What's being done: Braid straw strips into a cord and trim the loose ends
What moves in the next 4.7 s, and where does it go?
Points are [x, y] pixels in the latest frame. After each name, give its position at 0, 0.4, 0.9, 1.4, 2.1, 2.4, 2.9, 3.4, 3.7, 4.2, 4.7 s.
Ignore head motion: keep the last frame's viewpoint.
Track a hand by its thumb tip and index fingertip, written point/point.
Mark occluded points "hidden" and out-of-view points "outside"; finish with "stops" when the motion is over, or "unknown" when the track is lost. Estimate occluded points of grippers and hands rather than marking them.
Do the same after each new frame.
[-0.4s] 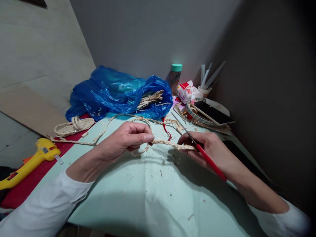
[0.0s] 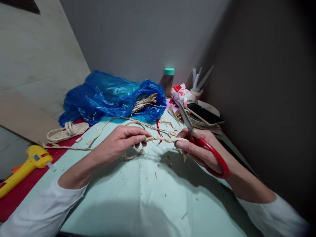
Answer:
red-handled scissors: [196, 138] [193, 140] [192, 141] [189, 143] [193, 144] [183, 154] [176, 159] [171, 161] [176, 155] [181, 155] [175, 160]
braided straw cord: [157, 139] [158, 140] [157, 142] [158, 149] [157, 142] [157, 143] [154, 142] [148, 143] [141, 138] [145, 142] [147, 150]
left hand: [148, 138]/[151, 140] [151, 142]/[156, 143] [150, 141]/[155, 146] [154, 147]/[157, 153] [150, 143]/[153, 145] [151, 143]/[154, 141] [145, 141]/[148, 142] [148, 140]/[148, 137] [143, 137]/[139, 128] [145, 141]/[140, 132] [147, 148]/[144, 136]
right hand: [176, 143]/[183, 150] [173, 142]/[181, 153] [171, 147]/[180, 157] [171, 146]/[181, 158] [171, 144]/[177, 153] [170, 149]/[169, 153] [164, 156]/[175, 165] [167, 158]/[168, 162] [168, 157]/[168, 155] [171, 157]/[175, 154] [169, 159]/[171, 159]

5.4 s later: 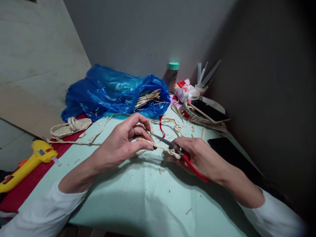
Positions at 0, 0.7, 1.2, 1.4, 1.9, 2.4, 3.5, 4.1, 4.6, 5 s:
red-handled scissors: [182, 153] [208, 132] [209, 127] [205, 131] [212, 131] [190, 144] [192, 142] [194, 144] [192, 143] [189, 146]
braided straw cord: [158, 147] [161, 137] [158, 136] [158, 135] [158, 143] [161, 148] [161, 145] [154, 133] [163, 139] [163, 143]
left hand: [155, 145]/[149, 132] [155, 139]/[156, 148] [152, 143]/[155, 141] [154, 139]/[157, 141] [153, 139]/[152, 150] [160, 145]/[161, 147] [157, 141]/[160, 148] [143, 128]/[144, 129] [153, 140]/[161, 135] [158, 143]/[162, 148]
right hand: [172, 156]/[180, 158] [184, 131]/[190, 140] [187, 128]/[193, 139] [185, 131]/[191, 143] [182, 140]/[182, 133] [170, 155]/[172, 154] [171, 151]/[175, 151] [174, 154]/[175, 150] [173, 144]/[174, 158] [171, 148]/[174, 165]

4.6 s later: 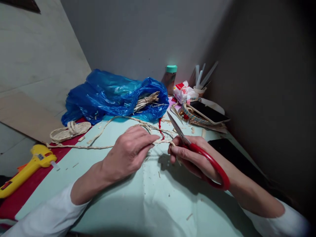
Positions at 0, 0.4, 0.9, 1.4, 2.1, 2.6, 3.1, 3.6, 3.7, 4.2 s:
red-handled scissors: [191, 145] [187, 148] [191, 149] [172, 160] [177, 156] [175, 156] [173, 157] [173, 156] [173, 156] [196, 146]
braided straw cord: [161, 142] [161, 146] [156, 143] [152, 144] [150, 147] [148, 155] [148, 156] [149, 158] [149, 158] [158, 147]
left hand: [151, 142]/[159, 137] [156, 146]/[160, 150] [152, 144]/[154, 148] [149, 143]/[149, 147] [150, 144]/[150, 148] [153, 147]/[152, 150] [153, 146]/[152, 151] [153, 149]/[153, 152] [152, 150]/[153, 152] [154, 149]/[156, 154]
right hand: [171, 146]/[173, 160] [169, 150]/[172, 168] [174, 150]/[176, 156] [174, 155]/[175, 159] [174, 154]/[177, 153] [173, 157]/[176, 159] [170, 156]/[174, 157] [177, 154]/[176, 158] [178, 154]/[176, 159] [172, 154]/[173, 151]

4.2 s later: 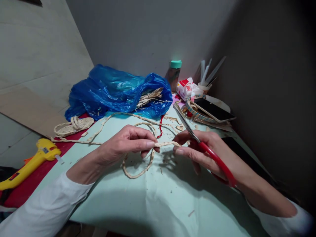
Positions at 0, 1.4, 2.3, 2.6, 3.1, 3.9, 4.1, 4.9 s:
red-handled scissors: [200, 144] [193, 147] [191, 147] [192, 141] [189, 143] [191, 141] [192, 142] [184, 162]
braided straw cord: [161, 144] [166, 150] [163, 153] [165, 145] [163, 147] [161, 142] [160, 141] [153, 143]
left hand: [157, 146]/[159, 151] [162, 149]/[166, 152] [163, 150]/[162, 154] [163, 145]/[162, 150] [162, 145]/[160, 153] [157, 140]/[158, 144] [155, 140]/[156, 141] [152, 143]/[150, 141]
right hand: [175, 152]/[176, 148] [168, 154]/[171, 152] [168, 152]/[174, 157] [170, 147]/[175, 149] [168, 149]/[172, 152] [170, 141]/[173, 147] [171, 148]/[174, 151] [163, 178]/[174, 166]

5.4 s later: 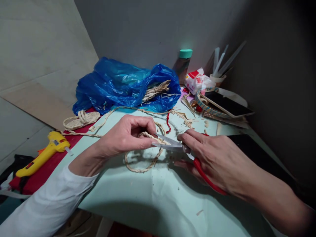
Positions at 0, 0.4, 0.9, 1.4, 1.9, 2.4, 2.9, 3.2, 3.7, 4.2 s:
red-handled scissors: [189, 151] [191, 155] [192, 153] [200, 163] [196, 155] [197, 159] [193, 155] [203, 150] [214, 138] [215, 136]
braided straw cord: [158, 140] [155, 139] [161, 132] [161, 137] [160, 140] [159, 141] [161, 139] [164, 138] [167, 135] [167, 139]
left hand: [159, 143]/[151, 142] [160, 145]/[152, 143] [157, 129]/[158, 131] [155, 132]/[156, 136] [161, 136]/[158, 138] [159, 138]/[153, 141] [161, 136]/[155, 141] [156, 134]/[156, 141] [160, 130]/[162, 136] [162, 138]/[166, 140]
right hand: [178, 160]/[185, 151] [176, 163]/[184, 155] [177, 160]/[191, 159] [178, 172]/[192, 168] [181, 160]/[195, 163] [180, 159]/[198, 167] [187, 151]/[195, 162] [179, 153]/[187, 154] [187, 143]/[191, 145] [187, 143]/[192, 147]

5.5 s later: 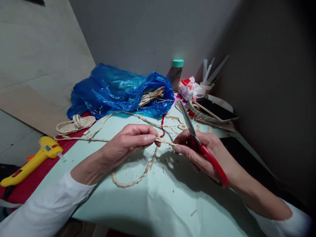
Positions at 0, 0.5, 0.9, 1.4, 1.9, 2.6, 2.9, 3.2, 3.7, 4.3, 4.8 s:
red-handled scissors: [199, 144] [203, 146] [183, 155] [182, 151] [182, 151] [183, 152] [201, 142] [207, 139] [203, 144] [185, 151] [181, 152]
braided straw cord: [161, 141] [159, 142] [158, 152] [158, 153] [160, 152] [161, 142] [163, 143] [164, 145] [161, 144] stops
left hand: [157, 136]/[160, 144] [156, 139]/[155, 146] [156, 139]/[157, 144] [156, 140]/[157, 147] [157, 138]/[157, 146] [159, 137]/[161, 143] [159, 139]/[161, 145] [162, 142]/[162, 147] [158, 134]/[151, 147] [156, 140]/[162, 144] [156, 139]/[159, 147]
right hand: [175, 149]/[179, 152] [177, 153]/[180, 150] [179, 155]/[180, 152] [181, 150]/[178, 140] [180, 152]/[178, 147] [178, 150]/[180, 156] [176, 149]/[174, 144] [180, 145]/[177, 144] [177, 149]/[182, 153] [180, 151]/[183, 155] [176, 154]/[181, 153]

